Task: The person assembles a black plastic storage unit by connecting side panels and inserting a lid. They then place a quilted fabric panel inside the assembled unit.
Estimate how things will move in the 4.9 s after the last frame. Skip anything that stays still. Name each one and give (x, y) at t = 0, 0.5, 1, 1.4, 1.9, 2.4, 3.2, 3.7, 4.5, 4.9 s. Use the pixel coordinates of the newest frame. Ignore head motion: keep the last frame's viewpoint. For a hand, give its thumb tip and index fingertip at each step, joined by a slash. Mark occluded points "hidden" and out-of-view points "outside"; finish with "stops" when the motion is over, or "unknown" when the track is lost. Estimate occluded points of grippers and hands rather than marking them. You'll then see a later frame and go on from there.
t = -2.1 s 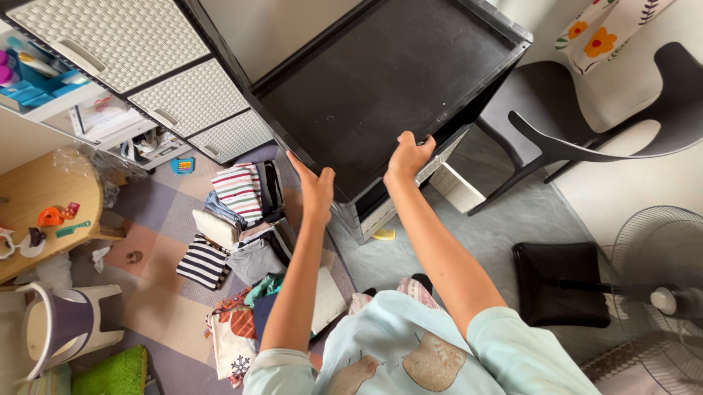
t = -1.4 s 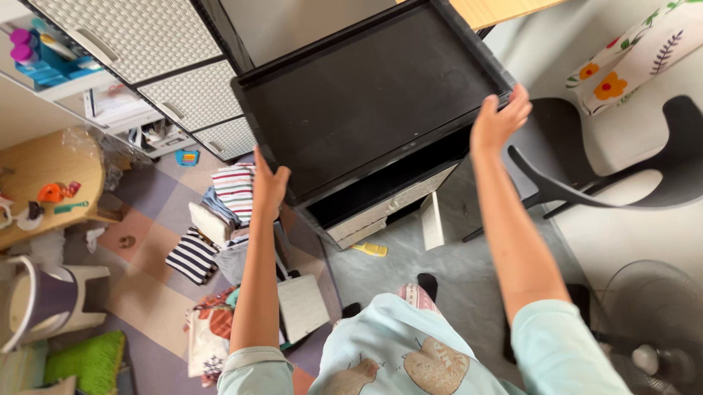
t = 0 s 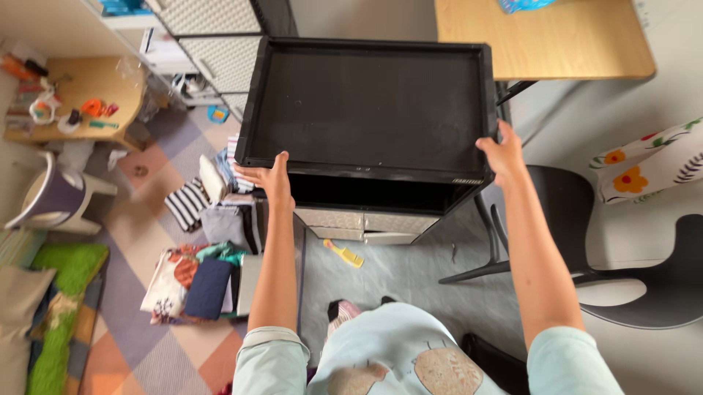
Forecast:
black plastic storage cabinet: (368, 132) (370, 107) (361, 107) (343, 108) (326, 124) (345, 131) (345, 129) (348, 127) (376, 106) (391, 101)
left hand: (284, 154)/(233, 165) (314, 120)/(262, 117) (358, 142)/(309, 129) (311, 128)/(272, 97) (273, 136)/(245, 110) (365, 167)/(349, 149) (357, 176)/(345, 153) (299, 188)/(270, 177) (357, 152)/(339, 150) (440, 140)/(409, 144)
right hand: (480, 141)/(495, 119) (472, 146)/(485, 131) (436, 168)/(483, 143) (371, 172)/(433, 158) (339, 193)/(395, 177) (483, 76)/(486, 107) (430, 106)/(440, 127) (405, 162)/(418, 149) (453, 105)/(453, 85) (448, 129)/(488, 96)

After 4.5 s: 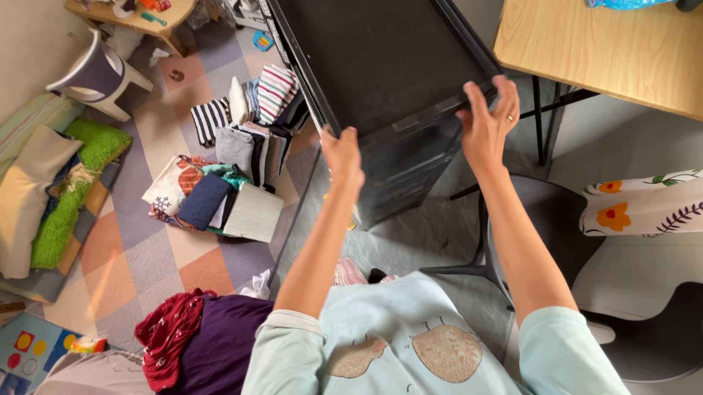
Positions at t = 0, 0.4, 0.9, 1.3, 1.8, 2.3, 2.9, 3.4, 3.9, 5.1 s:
black plastic storage cabinet: (384, 88) (405, 88) (423, 97) (431, 94) (427, 100) (443, 113) stops
white quilted door panel: (254, 213) (254, 213) (254, 213) (254, 213) (254, 213) (254, 213) (254, 213) (254, 213) (237, 212) (253, 195)
left hand: (352, 129)/(337, 121) (440, 145)/(411, 138) (448, 139)/(438, 137) (457, 135)/(446, 134) (451, 144)/(443, 142) (377, 182)/(375, 166) (279, 257)/(272, 245) (229, 249)/(221, 242) (227, 228)/(216, 225) (221, 208)/(224, 209)
right hand: (465, 111)/(469, 89) (456, 135)/(512, 115) (502, 143)/(538, 122) (499, 161)/(537, 135) (508, 151)/(550, 125) (429, 179)/(434, 152) (309, 245)/(301, 238) (264, 221)/(259, 217) (262, 190)/(257, 187) (251, 165)/(253, 165)

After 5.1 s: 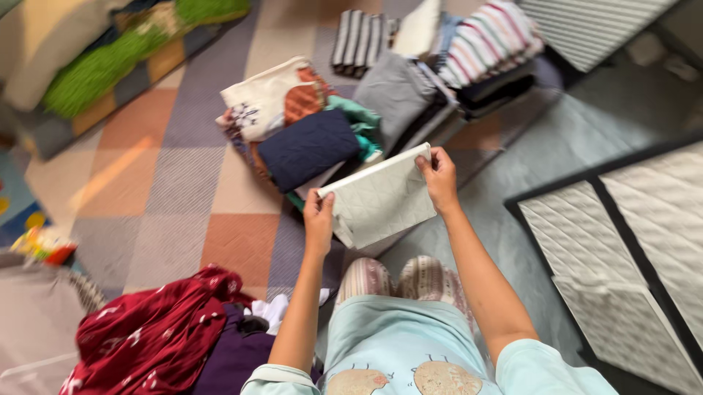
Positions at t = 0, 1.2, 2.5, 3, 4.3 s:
white quilted door panel: (380, 200) (655, 188) outside outside outside
left hand: (330, 194)/(332, 196) (651, 127)/(646, 116) outside outside outside
right hand: (417, 157)/(418, 157) outside outside outside outside

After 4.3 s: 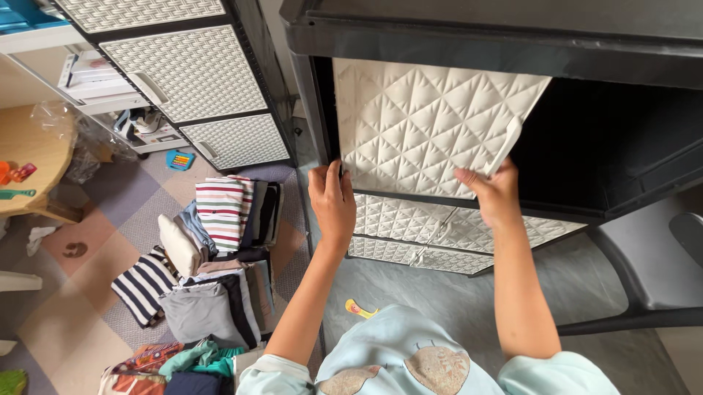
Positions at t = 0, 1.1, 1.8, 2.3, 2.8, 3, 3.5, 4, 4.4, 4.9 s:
white quilted door panel: (428, 129) (442, 118) (441, 118) (442, 119) (427, 127) (429, 121) (428, 124) (428, 118) (422, 124) (427, 129)
left hand: (346, 174)/(339, 162) (350, 186)/(324, 155) (347, 187)/(322, 153) (344, 186)/(324, 153) (335, 133)/(308, 96) (329, 81)/(292, 34) (342, 40)/outside (344, 36)/outside (369, 56)/outside (383, 53)/(348, 4)
right hand: (457, 174)/(469, 145) (463, 164)/(484, 132) (460, 169)/(468, 144) (464, 173)/(471, 146) (509, 77)/(541, 47) (489, 90)/(522, 48) (489, 109)/(500, 68) (492, 106)/(508, 58) (547, 85)/(553, 81) (558, 78)/(543, 84)

